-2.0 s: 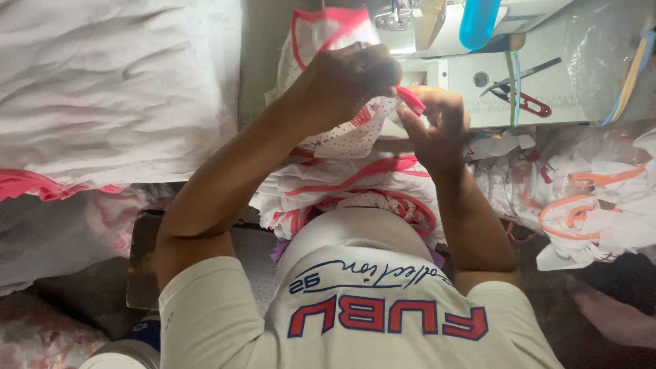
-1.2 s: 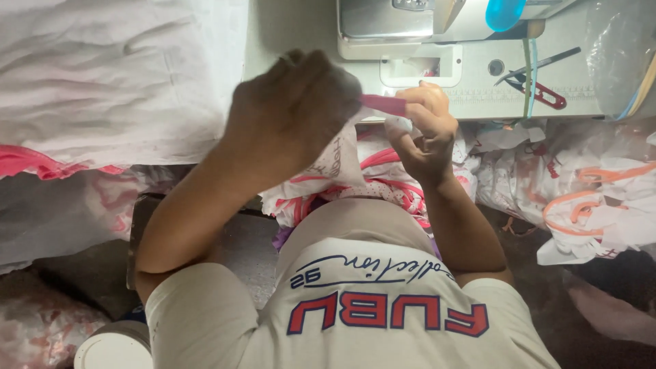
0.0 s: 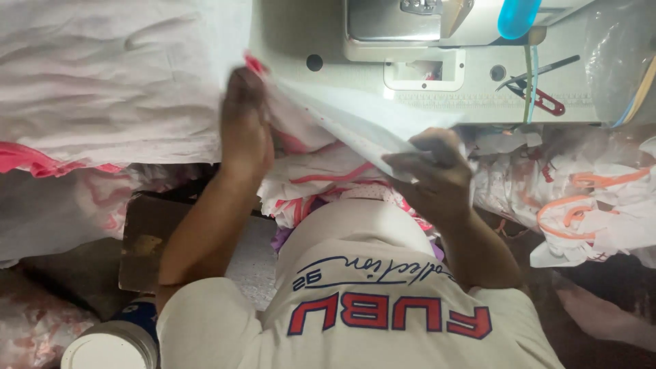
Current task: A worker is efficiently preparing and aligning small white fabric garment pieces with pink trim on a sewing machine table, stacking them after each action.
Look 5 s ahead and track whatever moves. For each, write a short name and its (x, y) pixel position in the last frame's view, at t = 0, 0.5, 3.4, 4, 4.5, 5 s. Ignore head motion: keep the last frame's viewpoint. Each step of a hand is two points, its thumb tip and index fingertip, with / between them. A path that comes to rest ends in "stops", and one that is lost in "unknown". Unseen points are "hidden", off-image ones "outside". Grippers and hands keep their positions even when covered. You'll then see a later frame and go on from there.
white Hello Kitty garment with pink trim: (333, 125) (345, 78) (355, 69) (333, 48) (330, 48) (350, 55)
left hand: (267, 98)/(265, 94) (413, 32)/(400, 30) outside outside (402, 9)/(400, 14) (420, 80)/(422, 68)
right hand: (386, 170)/(391, 161) (399, 138)/(407, 132) (428, 68)/(432, 69) (412, 58)/(413, 53) outside/(440, 15) (422, 77)/(424, 71)

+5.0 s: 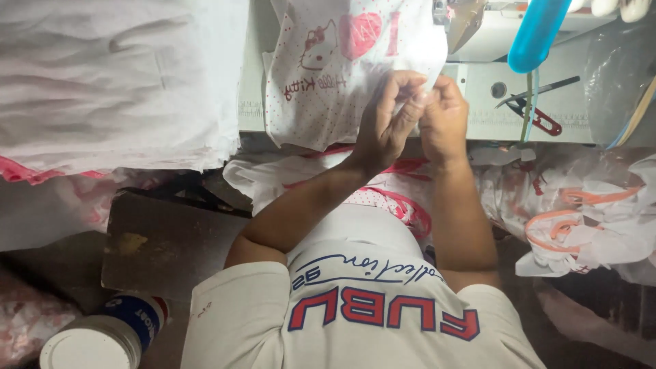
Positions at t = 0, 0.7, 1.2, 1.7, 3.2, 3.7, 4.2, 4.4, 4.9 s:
white Hello Kitty garment with pink trim: (348, 64) (348, 75) (351, 82) (367, 59) (358, 161) (66, 175) (142, 123) stops
white Hello Kitty garment with pink trim: (308, 176) (308, 176) (308, 176) (308, 176) (308, 176) (308, 176) (359, 172) (383, 171) (356, 184)
left hand: (421, 97)/(422, 83) (361, 115)/(354, 111) (421, 183)/(421, 180) (396, 10)/outside (209, 99)/(201, 109) outside (350, 161)/(345, 155) (363, 160)/(361, 151) (308, 179)/(320, 161)
right hand: (421, 89)/(423, 81) (402, 132)/(401, 129) (427, 173)/(418, 150) (410, 110)/(411, 103) unknown

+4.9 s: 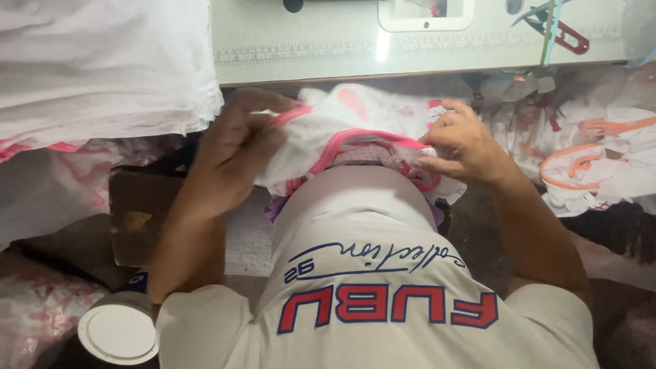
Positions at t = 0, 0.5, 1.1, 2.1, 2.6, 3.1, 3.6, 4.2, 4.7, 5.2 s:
white Hello Kitty garment with pink trim: (343, 128) (303, 71) (320, 78) (326, 68) (320, 89) (314, 99) (305, 99) (304, 107) (296, 100) (297, 100)
left hand: (288, 129)/(299, 105) outside (328, 47)/(329, 33) (379, 124)/(377, 115) (404, 97)/(400, 96) (407, 104)/(406, 101) (399, 97)/(397, 85) (388, 92)/(384, 97) (357, 99)/(346, 101) (345, 128)/(348, 128)
right hand: (417, 157)/(424, 144) (404, 59)/(412, 34) (404, 64)/(415, 36) (423, 97)/(432, 69) (417, 88)/(415, 88) (405, 98)/(405, 90) (394, 105)/(392, 95) (370, 118)/(388, 113) (362, 119)/(364, 81) (352, 151)/(370, 131)

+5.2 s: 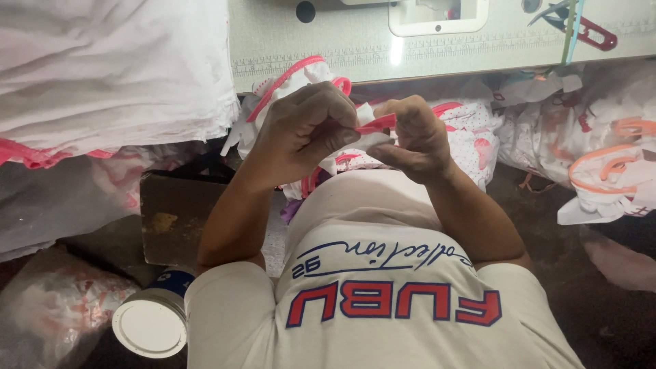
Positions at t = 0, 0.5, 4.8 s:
white Hello Kitty garment with pink trim: (302, 103) (302, 109) outside
left hand: (355, 129)/(358, 129) (358, 153)/(360, 152) outside
right hand: (364, 152)/(382, 132) (370, 156)/(386, 152) outside

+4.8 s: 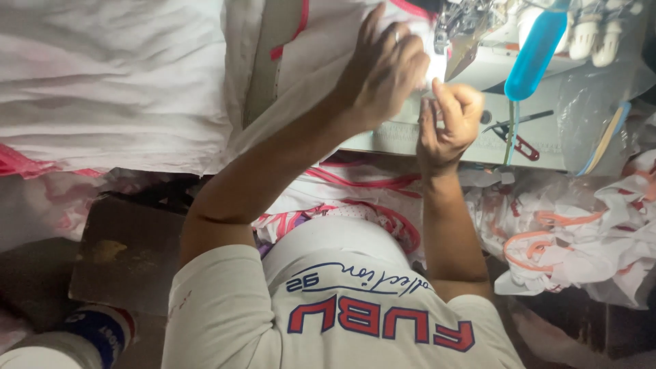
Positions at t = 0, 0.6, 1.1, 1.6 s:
white Hello Kitty garment with pink trim: (328, 67) (340, 73) (342, 73) (325, 68)
left hand: (415, 67)/(414, 75) (436, 110)/(427, 104) (430, 77)/(431, 73) (417, 34)/(410, 28)
right hand: (431, 98)/(438, 81) (432, 113)/(425, 113) (433, 107)/(425, 103) (457, 115)/(455, 95)

